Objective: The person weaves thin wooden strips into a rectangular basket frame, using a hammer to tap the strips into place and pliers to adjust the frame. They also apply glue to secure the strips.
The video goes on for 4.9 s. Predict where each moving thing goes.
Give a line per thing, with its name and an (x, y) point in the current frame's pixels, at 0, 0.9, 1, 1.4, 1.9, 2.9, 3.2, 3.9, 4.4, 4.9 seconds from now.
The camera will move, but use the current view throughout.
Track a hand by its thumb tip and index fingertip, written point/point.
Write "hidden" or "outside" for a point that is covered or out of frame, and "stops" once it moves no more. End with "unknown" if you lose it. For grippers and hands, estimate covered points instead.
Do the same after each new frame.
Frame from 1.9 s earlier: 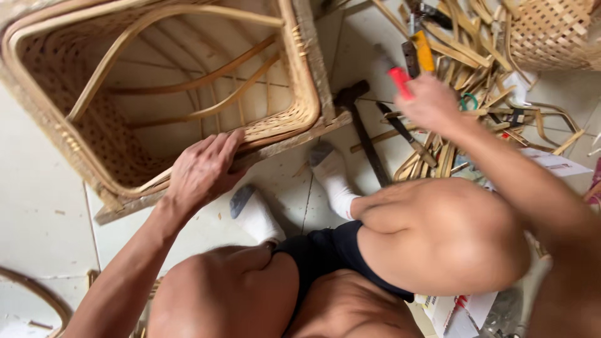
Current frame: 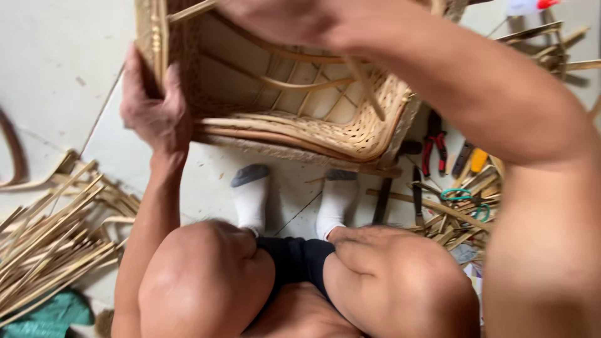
rectangular woven basket in wooden frame: (291, 70) (288, 68) (293, 74) (281, 63) (294, 54) (303, 62) (305, 58) (311, 58) (326, 52) (306, 60)
long arched bamboo strip: (347, 61) (321, 65) (324, 61) (311, 53) (303, 32) (312, 39) stops
left hand: (175, 70)/(135, 42) (169, 59)/(130, 34) (169, 63)/(128, 38) (160, 58)/(144, 31) (156, 59)/(147, 27) (205, 63)/(146, 16) unknown
right hand: (202, 21)/(178, 2) (151, 30)/(130, 19) (162, 29)/(146, 19) (164, 48)/(151, 36) (171, 42)/(162, 36) (382, 105)/(441, 58) (412, 89)/(451, 59) (419, 101)/(460, 72) (505, 99)/(515, 90) unknown

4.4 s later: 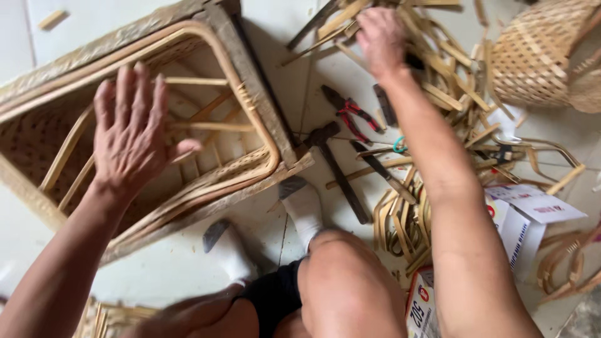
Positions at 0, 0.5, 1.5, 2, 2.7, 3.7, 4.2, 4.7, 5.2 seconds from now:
rectangular woven basket in wooden frame: (141, 131) (136, 146) (151, 139) (151, 142) (154, 138) (152, 139) (141, 138) (124, 145) (138, 132)
short curved bamboo strip: hidden hidden (239, 162) (281, 162) (281, 162) hidden hidden hidden hidden
pale bent bamboo strip: hidden hidden hidden hidden hidden (366, 97) (227, 117) (227, 110) (191, 112)
left hand: (205, 142)/(159, 71) (233, 213)/(209, 165) (228, 198)/(208, 175) (196, 206)/(162, 175) (191, 205)/(171, 185) (196, 196)/(177, 189) (189, 204)/(173, 188) (189, 203)/(171, 189) (198, 202)/(184, 181)

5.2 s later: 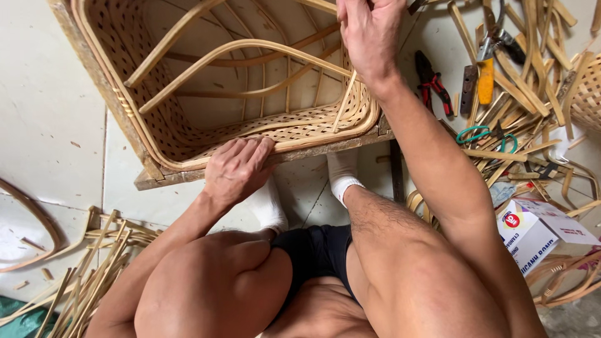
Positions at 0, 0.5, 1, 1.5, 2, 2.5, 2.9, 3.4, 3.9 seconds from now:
rectangular woven basket in wooden frame: (230, 70) (236, 66) (236, 63) (223, 58) (224, 52) (229, 49) (229, 52) (230, 57) (253, 52)
pale bent bamboo strip: (352, 80) (355, 76) (355, 79) (362, 76) (375, 25) stops
flat angled bamboo strip: hidden hidden hidden hidden hidden (491, 78) (466, 103) stops
left hand: (271, 165)/(268, 141) (272, 164)/(271, 135) (272, 164)/(270, 135) (272, 159)/(269, 136) (272, 160)/(267, 135) (272, 159)/(266, 137) (268, 160)/(264, 137) (269, 160)/(263, 137) (279, 151)/(280, 128)
right hand: outside/(340, 21) outside outside outside outside (571, 13)/(553, 20) (498, 23)/(510, 12) unknown

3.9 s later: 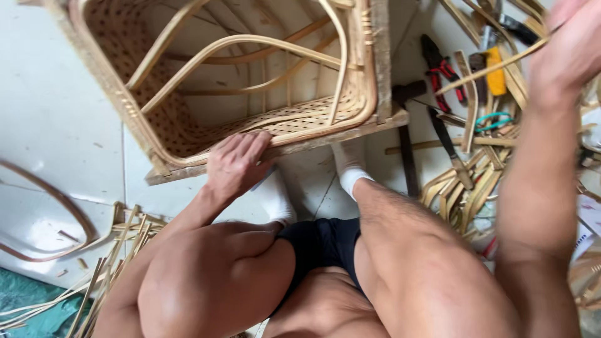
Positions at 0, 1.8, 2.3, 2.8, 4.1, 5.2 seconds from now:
rectangular woven basket in wooden frame: (239, 66) (234, 61) (234, 61) (234, 61) (272, 84) (267, 94)
dark hammer: (406, 143) (406, 143) (406, 143) (406, 143) (369, 191) (366, 173)
tan bent bamboo strip: (512, 59) (309, 78) (311, 69) (313, 58) stops
right hand: outside outside/(287, 8) unknown

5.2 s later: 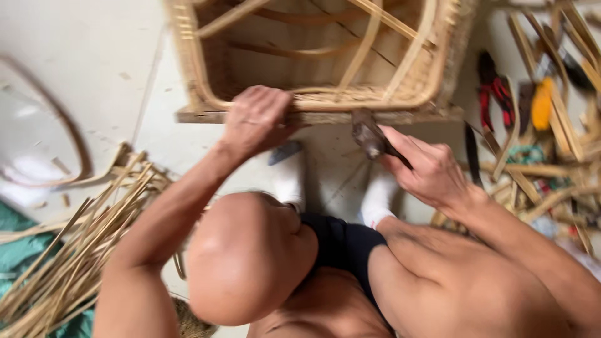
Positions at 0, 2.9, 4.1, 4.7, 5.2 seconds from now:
rectangular woven basket in wooden frame: (315, 38) (294, 8) (298, 8) (330, 2) (300, 4)
dark hammer: (387, 148) outside hidden (463, 180) (452, 144)
left hand: (300, 118)/(289, 94) outside outside (305, 30)/outside (282, 124)/(292, 97)
right hand: (385, 156)/(382, 125) outside outside (439, 149)/(455, 139) outside

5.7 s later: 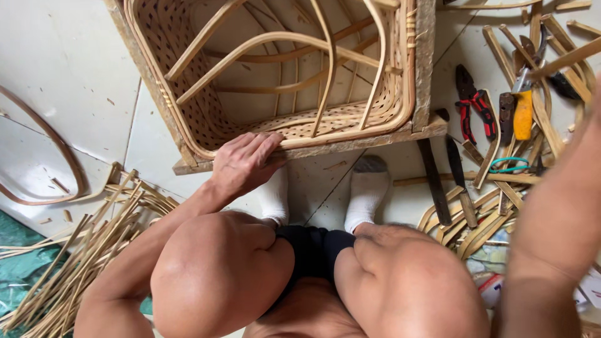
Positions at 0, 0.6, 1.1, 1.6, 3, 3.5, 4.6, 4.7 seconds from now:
rectangular woven basket in wooden frame: (282, 61) (290, 58) (285, 55) (303, 57) (280, 65) (296, 60) hidden hidden
tan bent bamboo strip: hidden (309, 92) (312, 99) (318, 93) (313, 120) stops
tan bent bamboo strip: hidden hidden hidden hidden (562, 80) (273, 104) (283, 101) (284, 99)
left hand: (281, 162)/(279, 137) (277, 162)/(277, 133) (270, 113)/(291, 103) outside (251, 169)/(245, 145) (258, 163)/(250, 136) unknown

